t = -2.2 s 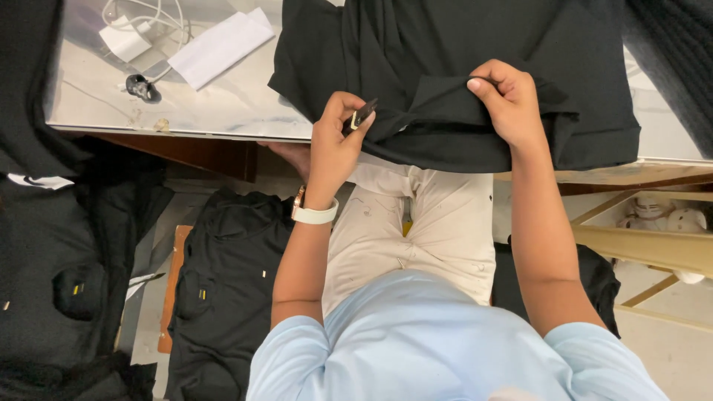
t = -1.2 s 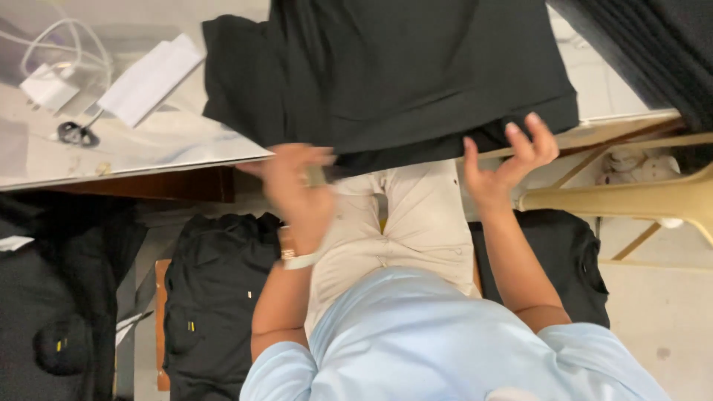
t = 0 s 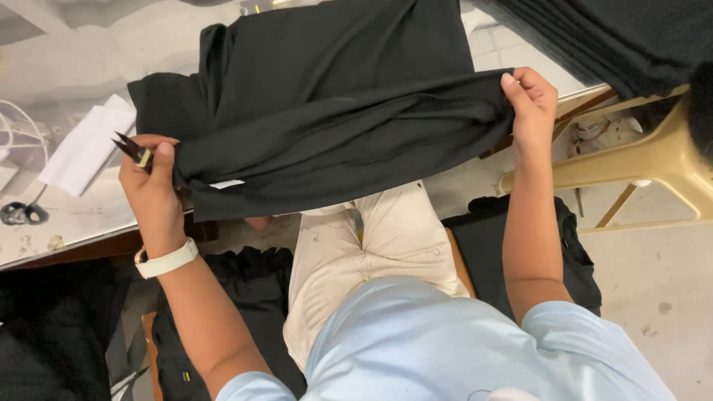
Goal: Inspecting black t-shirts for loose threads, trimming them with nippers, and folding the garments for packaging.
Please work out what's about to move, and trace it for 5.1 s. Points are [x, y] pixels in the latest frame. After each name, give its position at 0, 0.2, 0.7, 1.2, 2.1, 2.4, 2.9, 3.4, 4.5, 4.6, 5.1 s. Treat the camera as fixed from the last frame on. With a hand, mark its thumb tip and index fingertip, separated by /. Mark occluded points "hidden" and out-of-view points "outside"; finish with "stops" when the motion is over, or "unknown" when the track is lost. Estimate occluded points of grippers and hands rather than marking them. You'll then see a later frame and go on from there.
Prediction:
black t-shirt: [329, 106] [331, 109] [337, 108] [337, 100] [342, 88] stops
black thread nippers: [138, 154] [140, 163] [158, 167] [152, 164] [104, 182] stops
white cloth: [88, 146] [88, 146] [88, 146] [88, 146] [88, 146] [88, 146] [89, 127] [349, 250] [315, 189] [320, 133] [330, 112]
left hand: [165, 141]/[169, 146] [164, 147]/[168, 151] [183, 152]/[167, 156] [157, 158]/[147, 165] [123, 197]/[120, 189] [117, 168]/[109, 149] [54, 149]/[44, 139] [333, 257]/[326, 254] [322, 185]/[328, 180] [317, 131]/[323, 126] [331, 91]/[332, 102]
right hand: [505, 76]/[508, 95] [506, 76]/[509, 95] [480, 87]/[490, 64] [369, 133]/[365, 103] [484, 154]/[515, 146] [396, 133]/[385, 114] [387, 106]/[377, 100] [340, 258]/[346, 250] [356, 151]/[356, 119] [340, 140]/[344, 94] [330, 162]/[336, 107]

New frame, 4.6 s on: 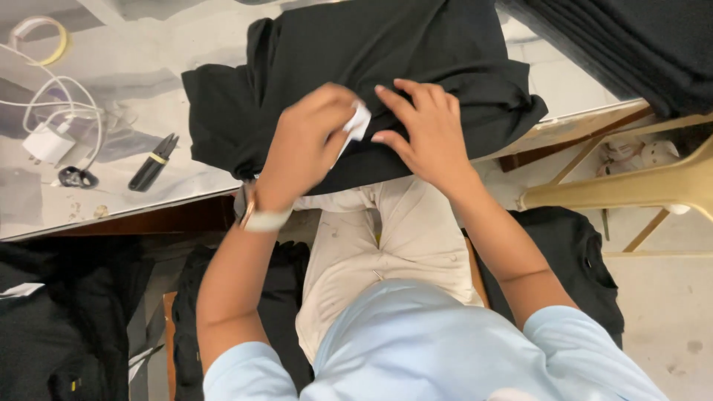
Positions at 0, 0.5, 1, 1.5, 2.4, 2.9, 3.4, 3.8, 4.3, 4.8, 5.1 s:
white cloth: [355, 125] [362, 109] [382, 87] [367, 91] [389, 85] [378, 87] [354, 90] [354, 91] [381, 84] [355, 93] [360, 93]
left hand: [354, 122]/[360, 118] [366, 89]/[366, 99] [373, 95]/[372, 91] [348, 85]/[352, 98] [373, 84]/[380, 89] [361, 87]/[365, 93] [328, 83]/[340, 98] [330, 89]/[337, 99] [367, 90]/[371, 94] [335, 90]/[348, 100] [352, 93]/[361, 97]
right hand: [373, 133]/[381, 91] [361, 155]/[370, 103] [363, 161]/[369, 100] [372, 170]/[372, 103] [369, 169]/[370, 100] [370, 171]/[368, 100] [378, 177]/[366, 104] [380, 178]/[363, 106] [379, 180]/[364, 109] stops

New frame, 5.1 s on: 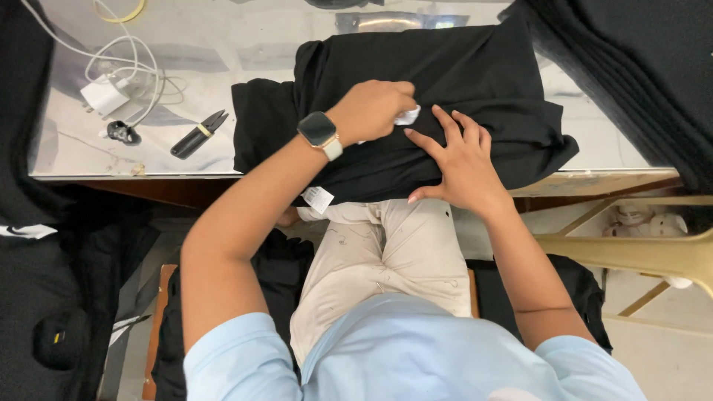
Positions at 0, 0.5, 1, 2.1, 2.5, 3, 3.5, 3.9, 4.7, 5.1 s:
left hand: [399, 114]/[406, 119] [406, 108]/[411, 114] [408, 118]/[414, 121] [385, 120]/[389, 130] [381, 119]/[389, 129] [379, 108]/[388, 124] [405, 117]/[407, 122] [408, 116]/[400, 125] [403, 122]/[408, 124] [401, 119]/[401, 124]
right hand: [407, 203]/[411, 133] [397, 183]/[410, 120] [400, 203]/[404, 132] stops

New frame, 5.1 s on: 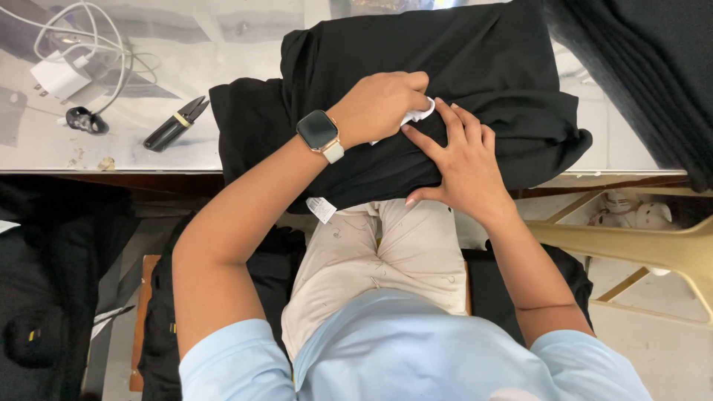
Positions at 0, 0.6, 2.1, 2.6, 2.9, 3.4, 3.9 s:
white cloth: [418, 113] [399, 112] [396, 133] [396, 131] [400, 135] [318, 90] [129, 92]
left hand: [404, 111]/[405, 117] [392, 115]/[396, 119] [379, 109]/[381, 124] [388, 110]/[385, 118] [393, 112]/[397, 117] [298, 69]/[311, 59] [268, 225]/[256, 212]
right hand: [405, 204]/[406, 129] [390, 199]/[397, 125] [392, 203]/[394, 128] [392, 206]/[393, 128] [391, 205]/[391, 130] [409, 208]/[413, 168] [598, 137]/[606, 105]

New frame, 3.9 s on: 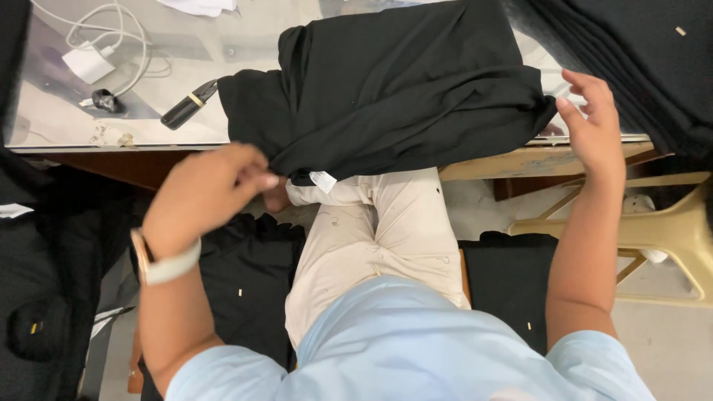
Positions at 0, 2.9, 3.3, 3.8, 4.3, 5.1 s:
black t-shirt: [399, 91] [381, 137] [396, 134] [398, 136] [402, 118] [409, 125]
left hand: [274, 180]/[263, 173] outside [280, 48]/[281, 20] [277, 15]/[247, 33] outside [313, 45]/[295, 38]
right hand: [560, 100]/[564, 74] [548, 85]/[549, 68] [515, 62]/[527, 59] [506, 29]/[516, 21] [583, 11]/outside [327, 57]/[325, 37]

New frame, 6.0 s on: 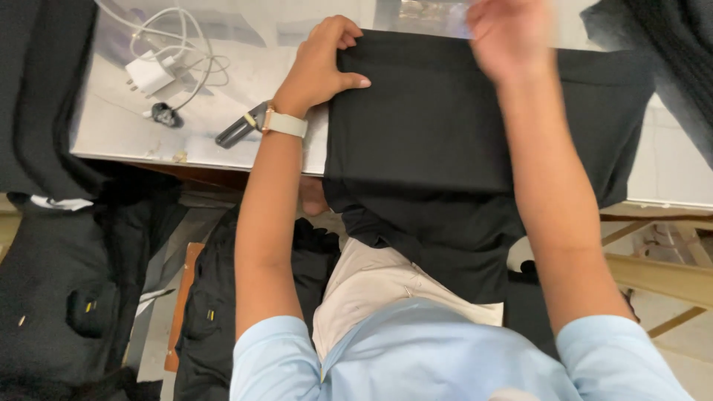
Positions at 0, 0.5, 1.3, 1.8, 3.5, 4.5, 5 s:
black t-shirt: [468, 162] [468, 162] [468, 162] [468, 162] [546, 89] [512, 130] [606, 247]
white cloth: outside outside outside outside [255, 44] stops
left hand: [367, 81]/[357, 42] [373, 79]/[364, 38] [374, 75]/[372, 35] [293, 7]/[280, 7] [279, 167]/[274, 164] [351, 95]/[325, 74] outside

